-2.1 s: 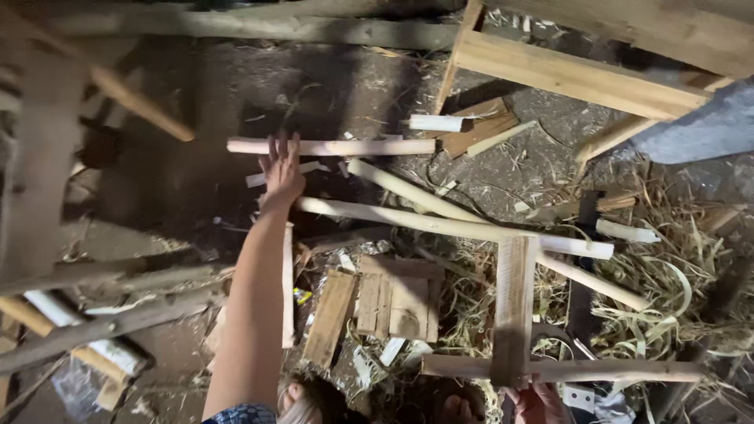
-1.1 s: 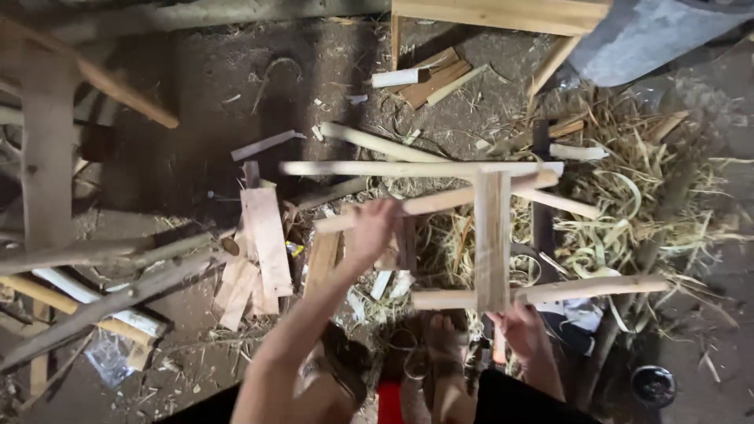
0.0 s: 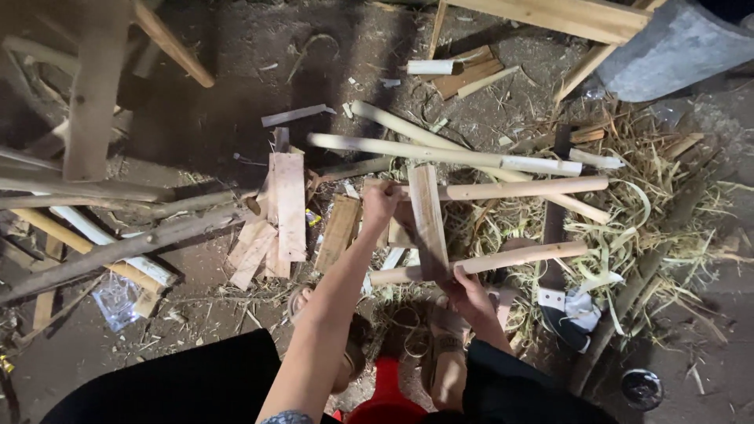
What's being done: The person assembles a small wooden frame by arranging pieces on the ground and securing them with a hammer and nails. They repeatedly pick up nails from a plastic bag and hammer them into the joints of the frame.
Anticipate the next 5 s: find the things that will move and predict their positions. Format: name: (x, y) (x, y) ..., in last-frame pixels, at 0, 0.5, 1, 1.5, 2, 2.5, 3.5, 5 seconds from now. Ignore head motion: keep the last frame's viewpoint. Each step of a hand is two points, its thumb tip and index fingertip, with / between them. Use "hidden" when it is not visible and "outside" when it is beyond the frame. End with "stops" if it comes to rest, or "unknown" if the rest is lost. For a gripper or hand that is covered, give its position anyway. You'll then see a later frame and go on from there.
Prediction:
short peeled wooden pole: (492, 190) (492, 191) (492, 191) (478, 192) (478, 194) (487, 196) (487, 196) (491, 208)
wooden pole with attached cross plank: (435, 259) (422, 267) (433, 265) (444, 256) (439, 253) (446, 227) (442, 213) (441, 218)
left hand: (401, 193)/(400, 187) (409, 191)/(406, 184) (401, 192)/(400, 185) (382, 192)/(376, 186) (382, 196)/(378, 191) (385, 220)/(380, 211) (385, 223)/(381, 216) (390, 222)/(383, 216)
right hand: (454, 266)/(454, 265) (441, 278)/(441, 278) (452, 277)/(450, 277) (465, 266)/(466, 267) (457, 262)/(457, 262) (466, 234)/(464, 233) (461, 221)/(461, 223) (502, 215)/(487, 200)

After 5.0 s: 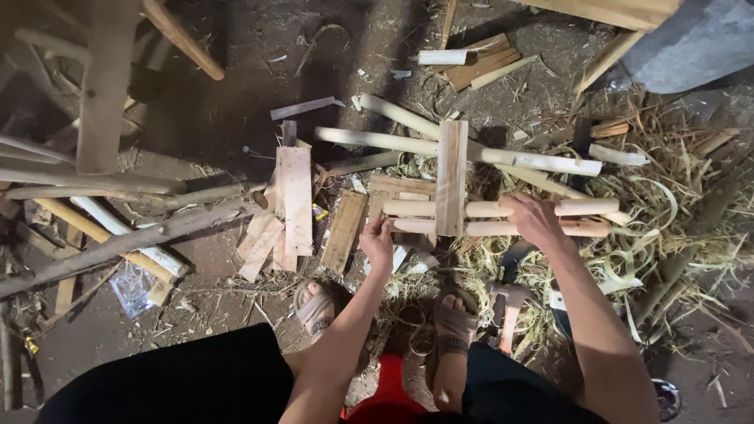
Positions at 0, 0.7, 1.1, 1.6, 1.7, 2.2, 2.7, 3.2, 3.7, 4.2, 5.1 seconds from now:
short peeled wooden pole: (501, 208) (499, 216) (498, 218) (503, 228) (516, 238) (539, 282) (529, 275) (523, 269) (524, 278) (490, 248) (492, 252)
wooden pole with attached cross plank: (449, 217) (451, 216) (451, 219) (458, 227) (466, 240) (496, 275) (484, 274) (482, 269) (479, 276) (444, 250) (445, 255)
long pale pole with white end: (459, 150) (459, 150) (459, 150) (459, 150) (459, 150) (459, 150) (459, 134) (417, 61) (436, 130) stops
long pale peeled pole: (492, 159) (492, 159) (492, 159) (492, 159) (492, 159) (492, 159) (485, 150) (453, 97) (455, 108) stops
left hand: (396, 220)/(389, 214) (396, 216)/(389, 215) (394, 216)/(387, 213) (375, 224)/(374, 223) (369, 222)/(360, 225) (441, 158)/(454, 130) (454, 133)/(461, 123) (420, 93)/(434, 55) (364, 219)/(363, 213) (388, 253)/(375, 237) (391, 261)/(374, 243)
right hand: (512, 215)/(497, 200) (486, 243)/(479, 200) (490, 241)/(482, 207) (495, 251)/(487, 217) (508, 259)/(498, 229) (522, 307)/(527, 270) (513, 294)/(518, 266) (511, 287)/(517, 259) (509, 295)/(512, 270) (486, 273)/(474, 239) (479, 283)/(472, 242)

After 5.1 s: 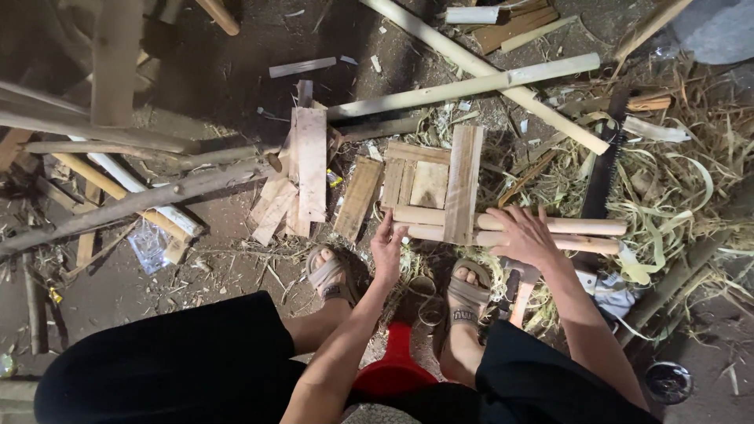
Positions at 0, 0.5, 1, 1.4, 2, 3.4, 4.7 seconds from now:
left hand: (403, 228)/(387, 208) (404, 227)/(391, 213) (396, 215)/(391, 206) (381, 209)/(382, 217) (390, 195)/(398, 208) (396, 234)/(398, 225) (400, 237)/(396, 223)
right hand: (492, 254)/(489, 211) (488, 252)/(487, 211) (486, 249)/(485, 212) (498, 251)/(488, 215) (502, 247)/(485, 217) (493, 255)/(478, 222) (486, 234)/(477, 221)

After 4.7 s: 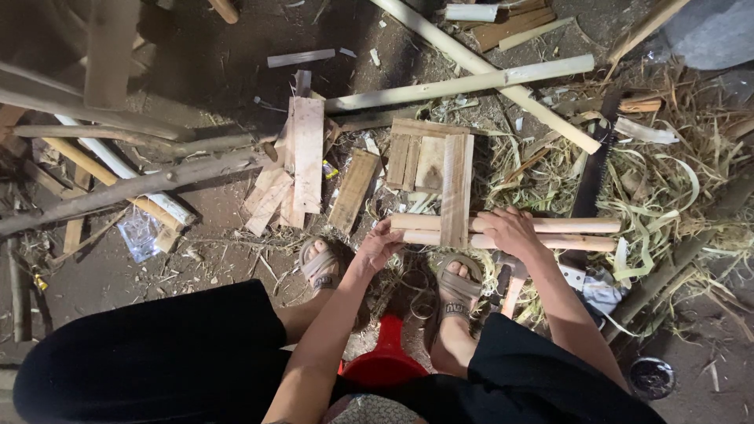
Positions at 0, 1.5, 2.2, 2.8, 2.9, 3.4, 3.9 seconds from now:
short peeled wooden pole: (504, 224) (516, 154) (519, 152) (520, 148) (521, 148) (520, 151) (516, 154)
left hand: (401, 231)/(397, 218) (405, 225)/(402, 216) (409, 138)/(400, 131) (404, 139)/(397, 138) (407, 137)/(399, 137) stops
right hand: (486, 231)/(478, 218) (502, 156)/(494, 138) (508, 159)/(504, 138) (501, 151)/(493, 132) (503, 152)/(497, 131) (504, 157)/(508, 130) (465, 226)/(474, 207)

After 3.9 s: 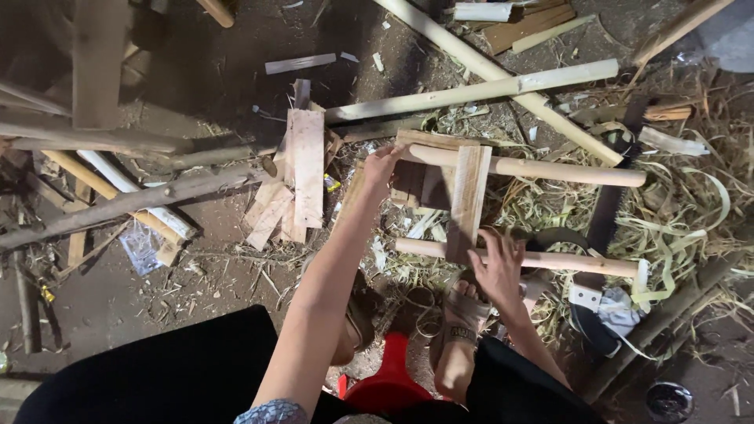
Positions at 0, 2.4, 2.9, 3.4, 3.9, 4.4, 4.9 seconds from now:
thin flat wood strip: (300, 62) (300, 62) (294, 67) (283, 35) (404, 158) (422, 155) (421, 156)
left hand: (405, 145)/(396, 147) (112, 176)/(102, 172) (275, 69)/(276, 61) (264, 49)/(264, 49) (360, 156)/(364, 147) (397, 153)/(399, 146) (396, 152)/(396, 147)

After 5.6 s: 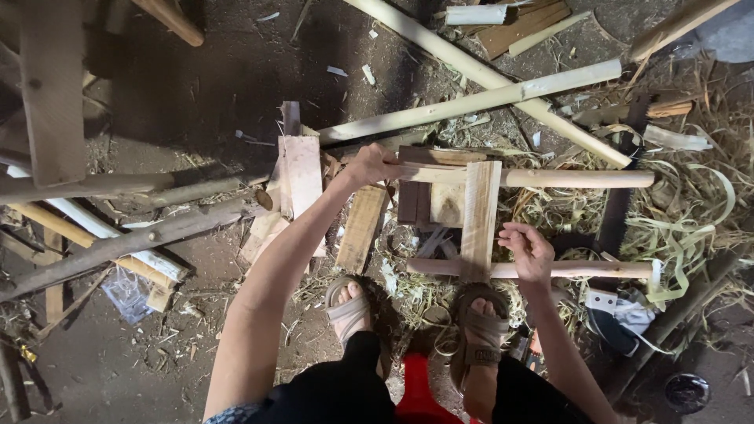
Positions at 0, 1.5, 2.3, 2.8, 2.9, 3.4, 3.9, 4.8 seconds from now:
thin flat wood strip: (426, 173) (426, 207) (428, 278) stops
left hand: (412, 175)/(407, 171) (388, 211)/(384, 214) (417, 279)/(409, 276) (409, 278)/(403, 275) (406, 277)/(401, 275) (410, 274)/(404, 270) (405, 276)/(404, 272) (404, 277)/(401, 270)
right hand: (514, 231)/(506, 225) (494, 278)/(502, 263) (494, 285)/(501, 265) (494, 288)/(501, 268) (494, 288)/(501, 270) (494, 286)/(502, 267) (531, 232)/(535, 220) (508, 198)/(499, 179)

